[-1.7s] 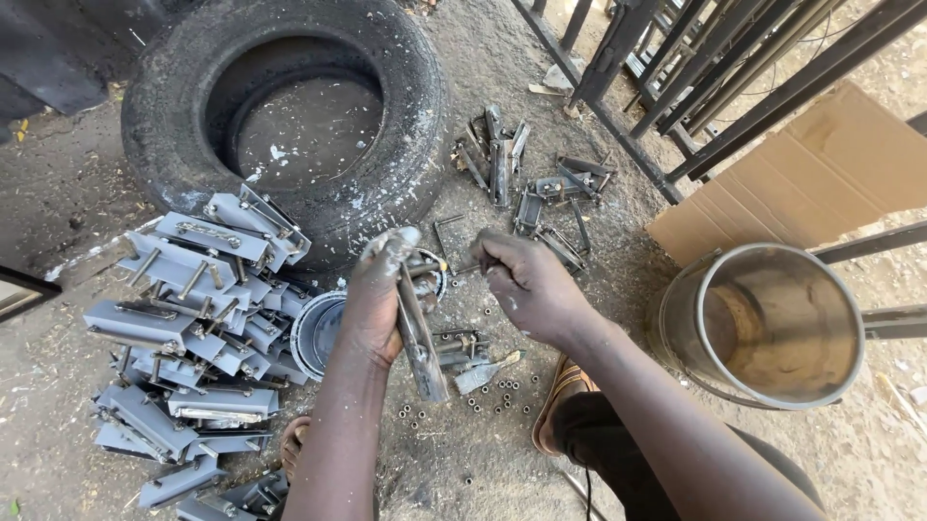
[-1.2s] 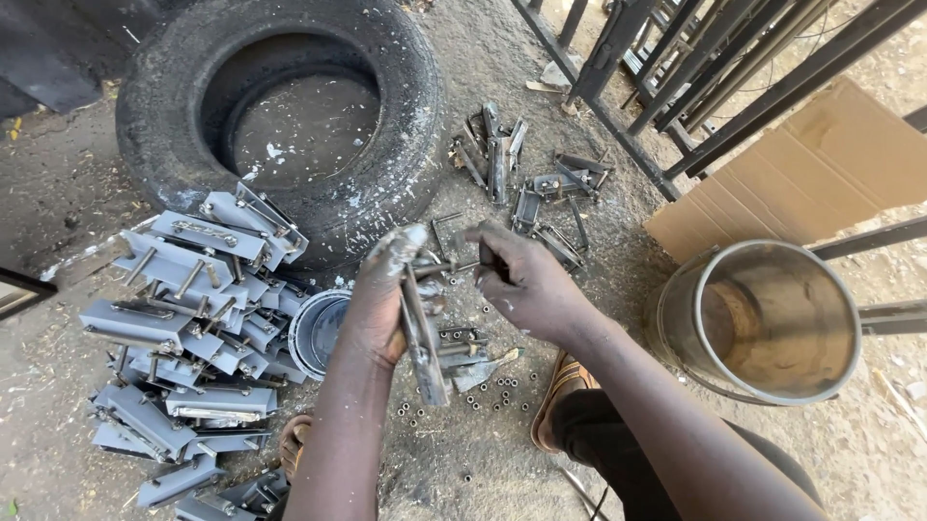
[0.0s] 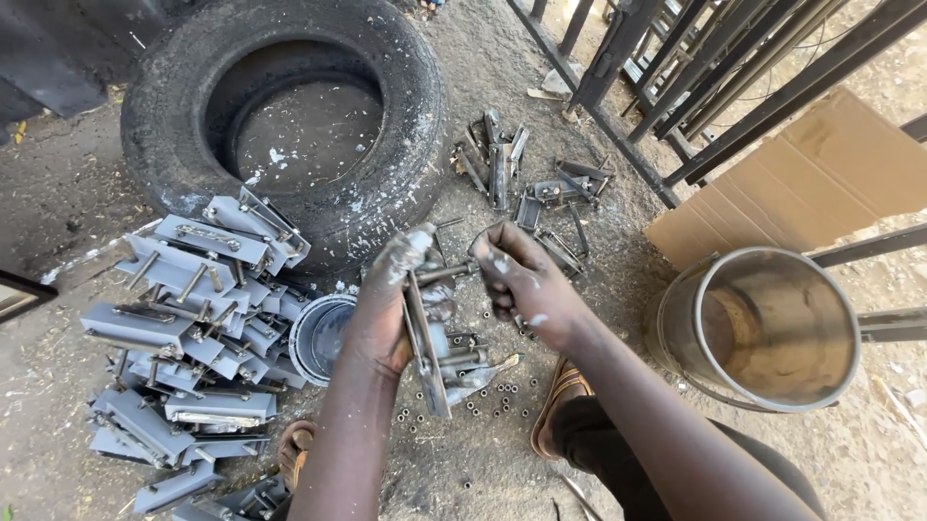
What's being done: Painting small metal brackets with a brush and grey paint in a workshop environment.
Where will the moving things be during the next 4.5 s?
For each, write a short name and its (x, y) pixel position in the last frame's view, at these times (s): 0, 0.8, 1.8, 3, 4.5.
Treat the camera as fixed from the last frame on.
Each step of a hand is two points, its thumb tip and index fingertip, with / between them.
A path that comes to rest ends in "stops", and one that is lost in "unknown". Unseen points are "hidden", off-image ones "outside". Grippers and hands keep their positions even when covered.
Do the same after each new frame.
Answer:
steel angle bracket with two holes: (426, 340) (422, 343) (394, 304) (395, 296) (400, 294)
narrow flat metal strip: (413, 329) (407, 332) (377, 304) (386, 310) (386, 312)
long steel bolt: (442, 274) (441, 277) (396, 253) (372, 237) (384, 239)
long steel bolt: (459, 359) (452, 364) (431, 324) (427, 301) (431, 306)
small hex nut: (481, 356) (475, 361) (456, 318) (444, 284) (454, 293)
left hand: (422, 234)/(427, 240) (423, 238)/(433, 219) (367, 240)/(380, 241) (326, 234)/(341, 235) (346, 229)/(359, 236)
right hand: (486, 252)/(474, 251) (478, 249)/(452, 249) (484, 274)/(474, 266) (443, 280)/(428, 280) (491, 261)/(473, 254)

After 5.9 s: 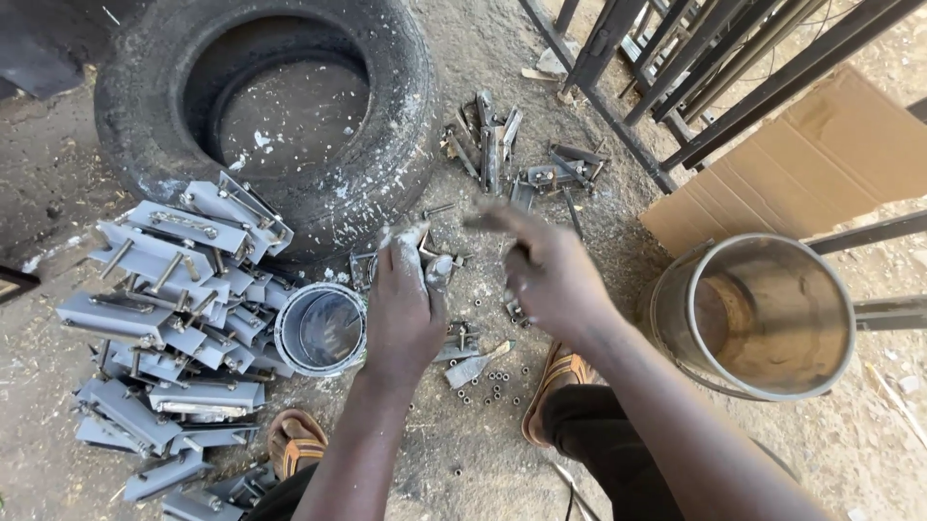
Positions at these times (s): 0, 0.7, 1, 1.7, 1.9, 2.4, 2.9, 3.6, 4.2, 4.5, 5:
steel angle bracket with two holes: (416, 268) (413, 257) (416, 258) (414, 256) (418, 257) (417, 255) (416, 254) (411, 259) (415, 283) (427, 255) (426, 225)
narrow flat metal strip: hidden hidden hidden hidden hidden hidden hidden hidden (419, 280) (437, 281) (405, 212)
long steel bolt: hidden hidden hidden hidden hidden hidden hidden hidden hidden (438, 230) (455, 219)
left hand: (428, 282)/(406, 235) (430, 264)/(407, 235) (430, 263)/(413, 234) (427, 265)/(413, 231) (433, 269)/(418, 232) (424, 273)/(413, 234) (430, 257)/(414, 229) (425, 250)/(409, 224) (377, 244)/(379, 255) (408, 229)/(401, 247) (443, 228)/(415, 220)
right hand: (522, 248)/(474, 203) (517, 257)/(466, 216) (522, 248)/(477, 207) (488, 256)/(476, 255) (476, 253)/(474, 276) (470, 249)/(464, 253) (461, 256)/(463, 251) (461, 244)/(453, 266) (418, 312)/(432, 299) (453, 269)/(454, 270) (444, 244)/(448, 248)

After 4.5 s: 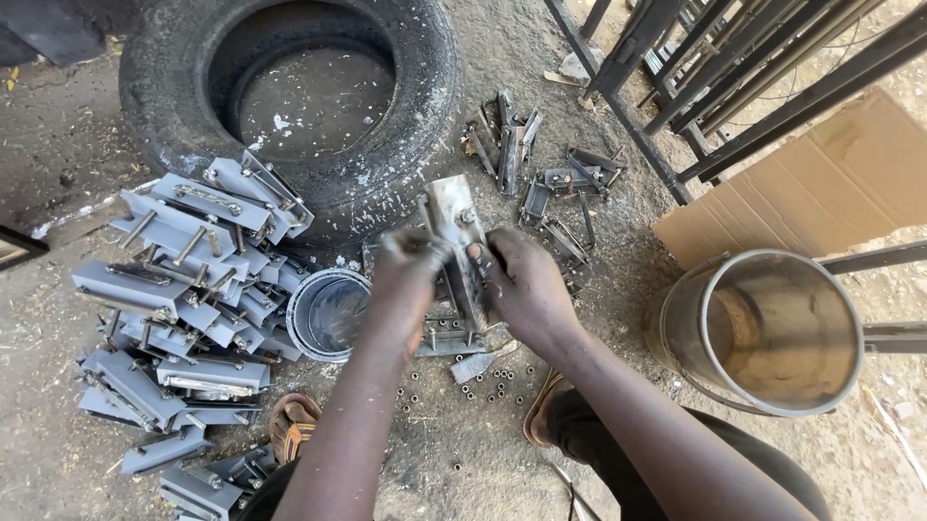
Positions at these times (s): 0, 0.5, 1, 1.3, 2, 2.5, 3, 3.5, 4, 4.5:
steel angle bracket with two holes: (458, 246) (464, 215) (387, 223) (424, 271) (406, 250) (419, 264) (364, 255) (291, 253) (163, 269) (107, 288)
paintbrush with green-tipped wooden handle: (482, 360) (482, 360) (482, 360) (482, 360) (482, 360) (482, 360) (482, 360) (479, 342) (385, 300) hidden
narrow flat metal strip: (465, 272) (443, 201) (394, 216) (430, 267) (448, 244) (505, 298) hidden hidden hidden hidden
long steel bolt: (471, 221) (494, 211) (505, 263) (537, 231) hidden hidden hidden hidden hidden hidden
left hand: (443, 218)/(431, 236) (483, 219)/(451, 209) (395, 233)/(365, 219) (402, 241)/(395, 239) (399, 255)/(401, 246) (410, 252)/(404, 243) (345, 239)/(357, 236) (258, 241)/(263, 225) (110, 272)/(132, 255) (49, 277)/(88, 249)
right hand: (483, 261)/(482, 263) (481, 234)/(485, 239) (503, 270)/(494, 309) (518, 249)/(509, 259) (458, 290)/(466, 292) (494, 292)/(502, 295) (507, 341)/(506, 330) (486, 337)/(480, 330) (405, 264)/(405, 278) (357, 299)/(370, 295)

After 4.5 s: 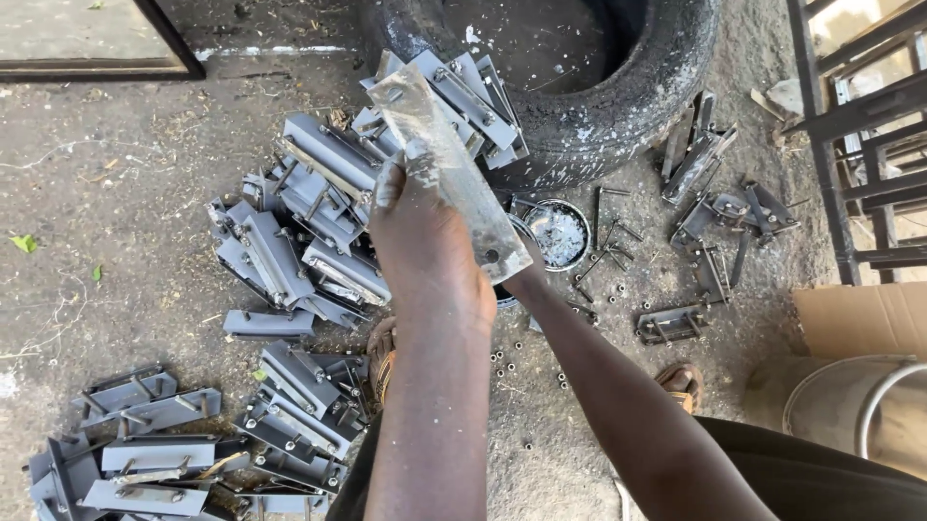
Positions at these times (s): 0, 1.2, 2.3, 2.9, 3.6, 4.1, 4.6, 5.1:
steel angle bracket with two holes: (450, 174) (507, 185) (634, 246) (692, 251) (710, 278) (651, 219) (649, 214) (716, 260)
paintbrush with green-tipped wooden handle: hidden (535, 241) (809, 254) (905, 249) outside outside outside outside
left hand: (426, 140)/(434, 120) (484, 152)/(485, 141) (627, 216)/(626, 220) (675, 229)/(667, 242) (715, 239)/(704, 245) (643, 186)/(647, 196) (639, 183)/(642, 193) (721, 220)/(721, 227)
right hand: (499, 254)/(506, 254) (536, 252)/(542, 254) (782, 259)/(771, 233) (856, 249)/(840, 227) (875, 259)/(870, 237) (841, 376)/(863, 353) (855, 366)/(856, 349) (918, 311)/(908, 306)

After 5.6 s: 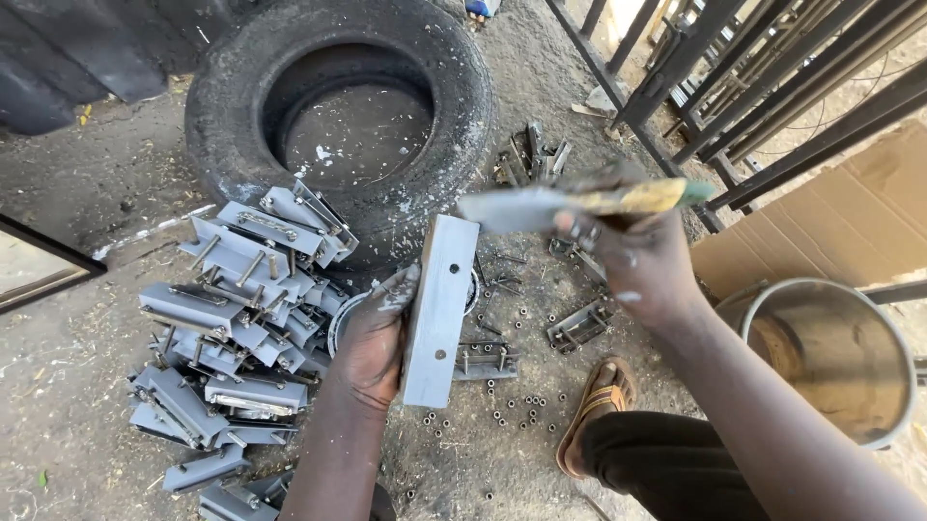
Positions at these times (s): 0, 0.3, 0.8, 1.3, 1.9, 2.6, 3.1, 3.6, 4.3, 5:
steel angle bracket with two holes: (439, 311) (434, 312) (412, 301) (422, 287) (399, 279) (418, 277) (468, 285) (471, 277) (415, 254) (255, 243)
paintbrush with green-tipped wooden handle: (582, 203) (565, 231) (528, 280) (485, 328) (575, 207) (606, 175) (561, 186) (572, 185) (602, 180) (380, 319)
left hand: (417, 274)/(428, 276) (417, 278)/(425, 275) (404, 276)/(414, 272) (395, 264)/(416, 267) (388, 280)/(398, 273) (405, 312)/(411, 290) (434, 331)/(447, 301) (441, 333)/(448, 306) (412, 284)/(413, 288) (260, 276)/(280, 263)
right hand: (547, 227)/(552, 216) (548, 249)/(541, 231) (519, 277)/(515, 262) (476, 334)/(471, 318) (561, 228)/(566, 210) (588, 182)/(591, 165) (540, 210)/(541, 192) (546, 205)/(552, 189) (567, 181)/(587, 171) (374, 328)/(387, 327)

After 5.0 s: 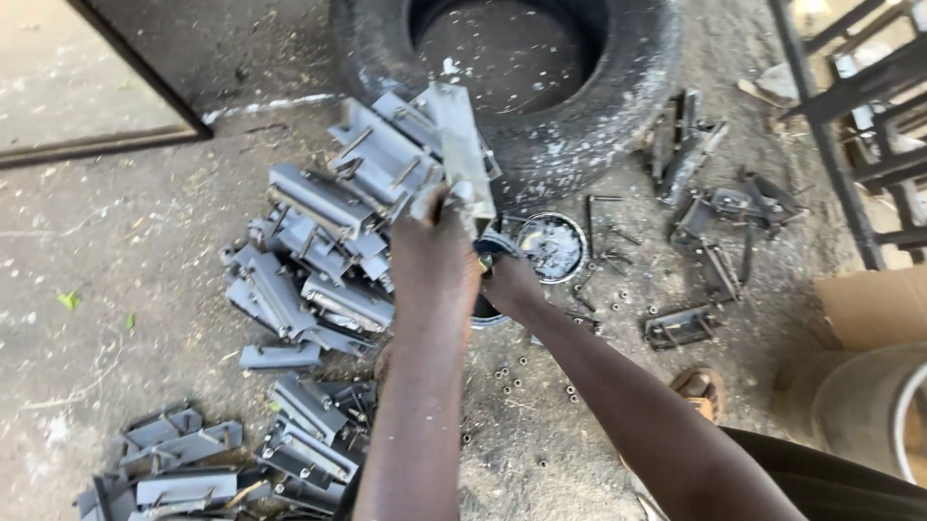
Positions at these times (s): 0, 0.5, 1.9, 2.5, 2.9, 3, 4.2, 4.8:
steel angle bracket with two holes: (461, 152) (433, 152) (620, 257) (664, 238) (648, 214) (649, 215) (659, 211) (664, 243)
paintbrush with green-tipped wooden handle: (487, 266) (491, 253) (721, 217) (763, 222) (748, 254) (765, 234) (815, 208) (855, 192)
left hand: (465, 192)/(472, 183) (445, 192)/(448, 178) (595, 257)/(587, 250) (609, 253)/(603, 246) (588, 248)/(589, 240) (583, 250)/(585, 242) (595, 235)/(593, 222) (596, 279)/(604, 251)
right hand: (480, 274)/(490, 276) (486, 267)/(500, 278) (753, 216)/(750, 204) (802, 210)/(773, 206) (757, 277)/(737, 245) (775, 256)/(746, 227) (795, 241)/(770, 208) (856, 194)/(830, 196)

